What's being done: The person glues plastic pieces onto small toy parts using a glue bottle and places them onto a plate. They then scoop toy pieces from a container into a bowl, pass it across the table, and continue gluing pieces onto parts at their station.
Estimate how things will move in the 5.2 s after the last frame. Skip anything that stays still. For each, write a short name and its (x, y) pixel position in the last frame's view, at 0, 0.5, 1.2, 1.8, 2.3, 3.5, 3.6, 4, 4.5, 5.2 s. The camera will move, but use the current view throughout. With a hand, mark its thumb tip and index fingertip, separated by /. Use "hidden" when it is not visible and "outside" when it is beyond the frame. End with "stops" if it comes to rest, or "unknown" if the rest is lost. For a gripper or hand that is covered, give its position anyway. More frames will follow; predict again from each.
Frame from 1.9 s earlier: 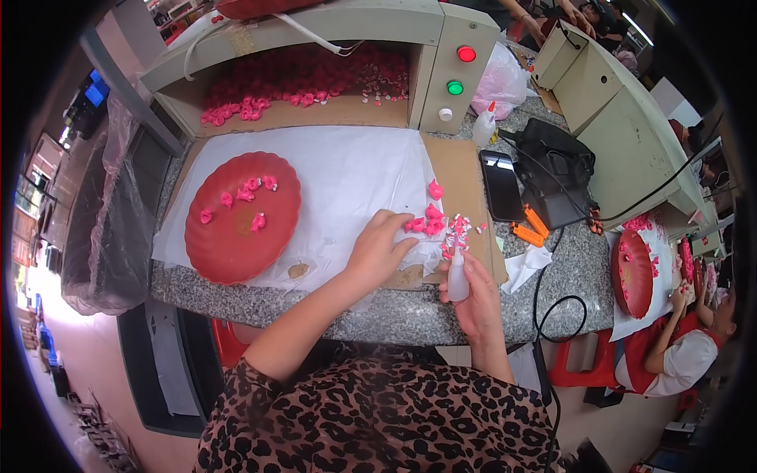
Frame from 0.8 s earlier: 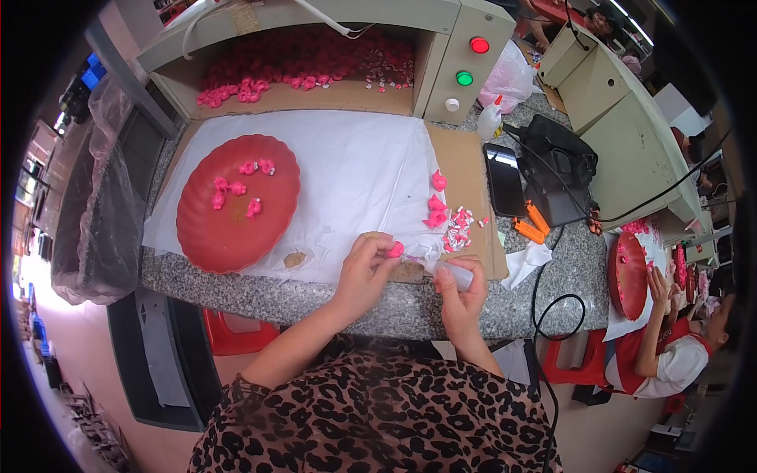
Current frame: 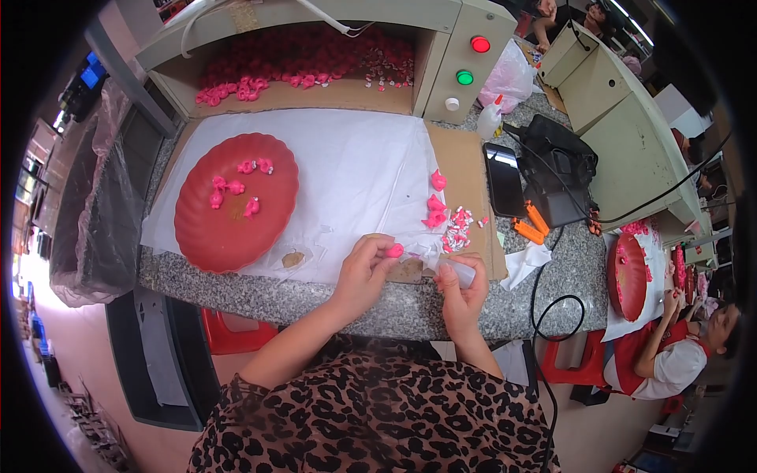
small translucent glue bottle: (455, 272) (465, 261) (459, 261) (458, 262) (458, 263) (456, 274) (454, 275) (492, 262) (511, 230) (503, 240)
pink plastic toy part: (394, 251) (396, 255) (395, 260) (394, 260) (393, 257) (392, 256) (391, 255) (391, 251) (418, 252) (417, 261)
left hand: (395, 262)/(395, 250) (392, 256)/(405, 254) (392, 258)/(405, 258) (391, 260)/(404, 259) (389, 258)/(403, 258) (391, 267)/(390, 258) (391, 267)/(389, 258) (392, 262)/(387, 256) (418, 261)/(416, 250) (412, 262)/(418, 253)
right hand: (447, 268)/(454, 265) (461, 257)/(463, 253) (450, 259)/(457, 255) (448, 259)/(453, 256) (449, 261)/(455, 258) (447, 270)/(452, 267) (444, 270)/(452, 267) (489, 271)/(486, 256) (497, 228)/(502, 230) (483, 235)/(480, 233)

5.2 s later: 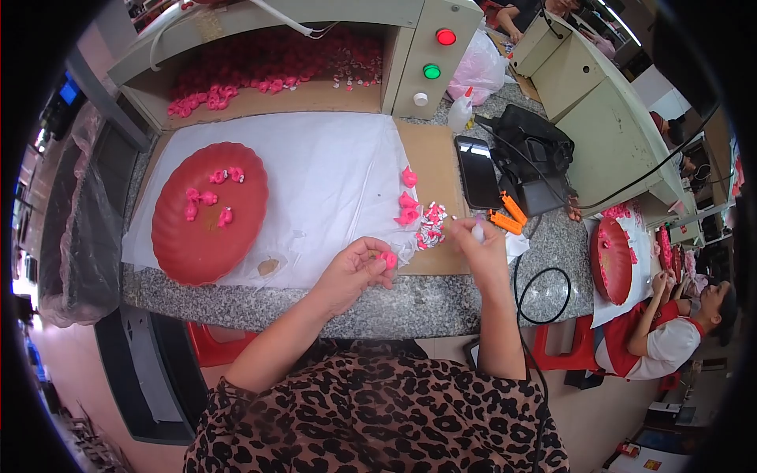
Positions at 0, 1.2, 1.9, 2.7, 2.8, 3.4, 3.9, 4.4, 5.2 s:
small translucent glue bottle: (478, 233) (426, 269) (424, 283) (420, 285) (421, 284) (423, 289) (424, 287) (444, 268) (430, 249)
pink plastic toy part: (389, 260) (388, 267) (395, 271) (394, 269) (395, 269) (368, 266) (221, 221) stops
pink plastic toy part: (406, 216) (406, 216) (406, 216) (406, 216) (406, 216) (406, 216) (406, 216) (399, 226) (363, 251)
tiny pink and white plastic piece: (452, 220) (395, 268) (399, 271) hidden hidden hidden hidden hidden hidden
left hand: (385, 262)/(391, 252) (392, 273)/(396, 263) (402, 278)/(412, 262) (402, 277)/(413, 274) (401, 275)/(412, 273) (363, 270)/(387, 266) (385, 233)/(380, 216) (399, 227)/(395, 216) (370, 266)/(370, 246)
right hand: (457, 229)/(454, 228) (403, 268)/(405, 267) (410, 271)/(407, 268) (407, 272)/(402, 273) (407, 272)/(401, 272) (420, 263)/(410, 273) (429, 263)/(416, 272) (456, 259)/(445, 254) (444, 247)/(431, 241)

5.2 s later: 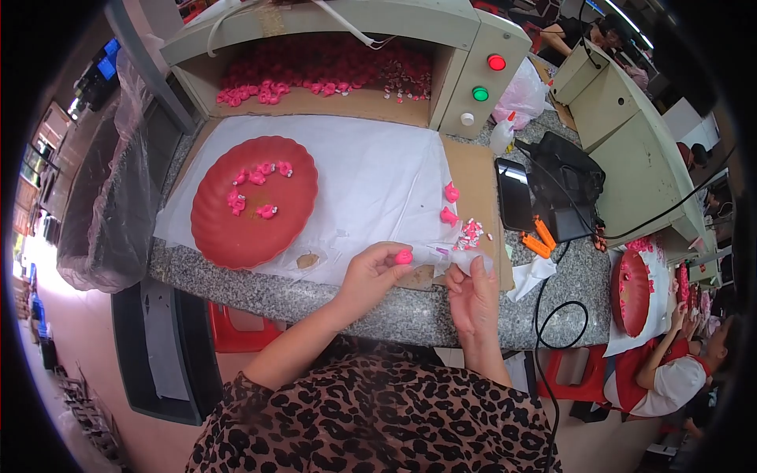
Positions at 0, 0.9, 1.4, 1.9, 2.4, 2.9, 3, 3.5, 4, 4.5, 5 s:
small translucent glue bottle: (468, 261) (454, 286) (457, 283) (469, 275) (465, 271) (462, 272) (461, 273) (460, 278) (460, 278) (479, 280) (501, 263)
pink plastic toy part: (403, 257) (401, 260) (400, 259) (405, 262) (402, 264) (402, 266) (402, 266) (401, 264) (400, 261) (399, 260) (423, 265)
left hand: (409, 271)/(410, 253) (406, 270)/(407, 253) (407, 270)/(408, 253) (407, 274)/(413, 255) (399, 271)/(411, 261) (399, 272)/(413, 262) (398, 270)/(412, 262) (398, 271)/(410, 260) (399, 269)/(407, 257) (406, 275)/(402, 262) (427, 277)/(422, 271)
right hand: (481, 260)/(469, 254) (443, 286)/(456, 277) (447, 283)/(459, 274) (465, 274)/(473, 268) (459, 270)/(467, 264) (453, 273)/(462, 265) (452, 273)/(461, 265) (451, 277)/(460, 270) (451, 277)/(460, 272) (473, 286)/(480, 266) (488, 259)/(493, 265)

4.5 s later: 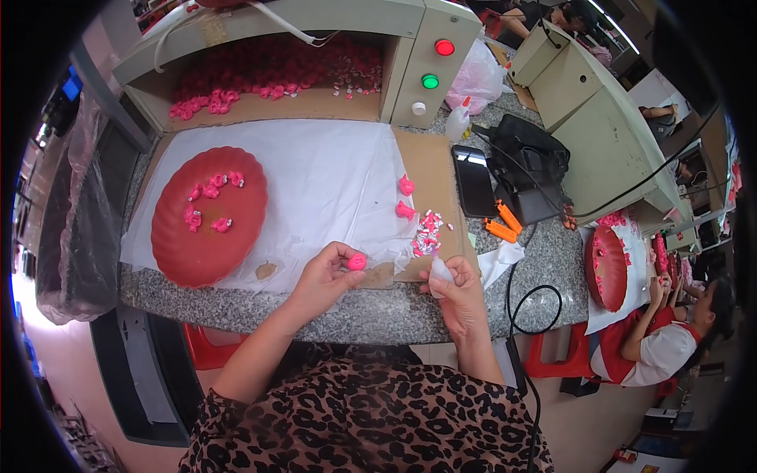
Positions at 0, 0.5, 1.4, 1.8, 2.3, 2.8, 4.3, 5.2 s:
small translucent glue bottle: (441, 273) (464, 253) (468, 256) (464, 262) (427, 280) (422, 284) (414, 287) (412, 290)
pink plastic toy part: (356, 261) (380, 264) (383, 271) stops
tiny pink and white plastic piece: hidden hidden (449, 250) (439, 259) (390, 277) (387, 276) hidden hidden
left hand: (364, 276)/(359, 262) (385, 276)/(380, 270) (380, 276)/(381, 273) (380, 274)/(388, 264) (382, 279)/(389, 270) (382, 278)/(387, 269) (390, 281)/(399, 281) (395, 277)/(403, 279)
right hand: (435, 280)/(440, 259) (450, 250)/(457, 255) (458, 258)/(462, 250) (444, 265)/(448, 261) (398, 279)/(400, 278) (396, 280)/(397, 279) (397, 276)/(388, 283) (403, 272)/(393, 282)

